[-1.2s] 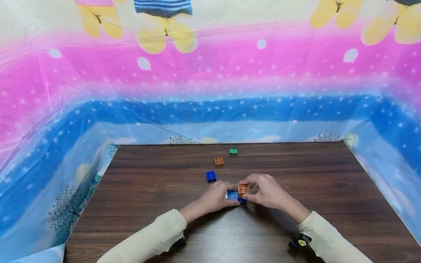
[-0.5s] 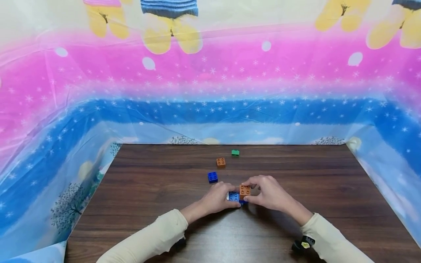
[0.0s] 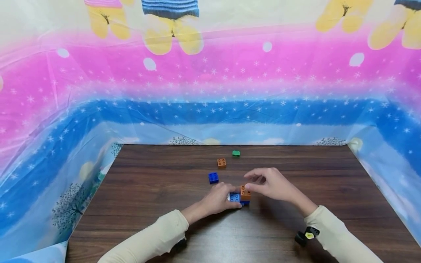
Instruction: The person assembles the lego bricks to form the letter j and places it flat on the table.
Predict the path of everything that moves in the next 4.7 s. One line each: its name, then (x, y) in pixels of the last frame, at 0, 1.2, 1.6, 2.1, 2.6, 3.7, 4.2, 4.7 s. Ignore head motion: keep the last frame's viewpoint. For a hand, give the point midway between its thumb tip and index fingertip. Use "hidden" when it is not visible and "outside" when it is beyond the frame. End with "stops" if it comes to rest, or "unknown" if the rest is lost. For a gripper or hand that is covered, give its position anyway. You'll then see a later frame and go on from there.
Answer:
orange square lego brick: (222, 163) (222, 163) (222, 163) (222, 164) (222, 164) (232, 160) (236, 165) (242, 173)
right hand: (239, 179) (225, 162) (221, 161) (218, 161) (218, 162) (227, 159) (231, 163) (236, 171)

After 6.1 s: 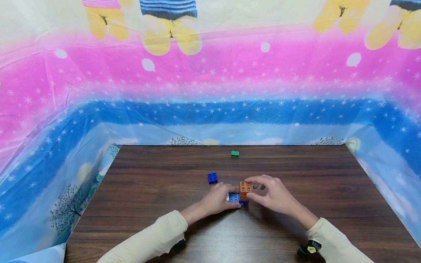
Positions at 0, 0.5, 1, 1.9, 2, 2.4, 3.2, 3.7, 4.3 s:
right hand: (240, 185) (240, 186) (240, 186) (241, 187) (241, 187) (240, 182) (232, 169) (222, 168) (212, 173)

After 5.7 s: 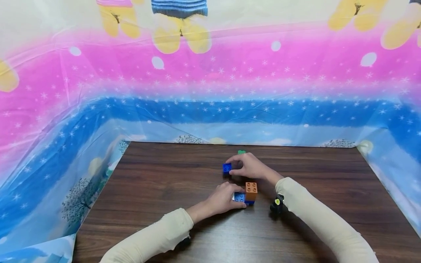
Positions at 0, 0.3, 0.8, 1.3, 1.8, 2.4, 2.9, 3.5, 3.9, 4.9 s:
dark blue square lego brick: (227, 169) (234, 163) (242, 161) (248, 164) (251, 176) (253, 183) stops
right hand: (223, 166) (229, 161) (237, 158) (243, 162) (247, 173) (247, 180) stops

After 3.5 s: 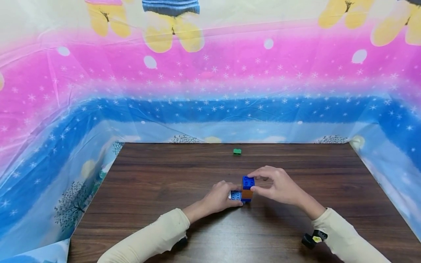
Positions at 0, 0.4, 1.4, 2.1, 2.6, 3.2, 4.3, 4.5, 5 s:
orange square lego brick: (247, 192) (247, 192) (246, 192) (247, 192) (246, 192) (247, 192) (247, 190) (247, 185) (246, 175)
dark blue square lego brick: (249, 183) (248, 183) (248, 183) (248, 183) (248, 184) (248, 184) (248, 180) (248, 175) (246, 166)
left hand: (239, 192) (239, 193) (239, 193) (239, 192) (239, 193) (233, 192) (222, 190) (223, 188) (223, 184)
right hand: (243, 181) (243, 181) (242, 181) (243, 182) (244, 179) (243, 184) (244, 180) (243, 176) (242, 165)

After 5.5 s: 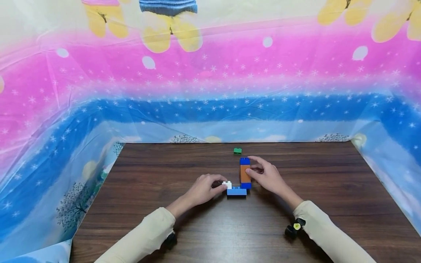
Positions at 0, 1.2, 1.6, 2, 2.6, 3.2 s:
right hand: (241, 162) (240, 163) (239, 164) (240, 156) (236, 148) (233, 150)

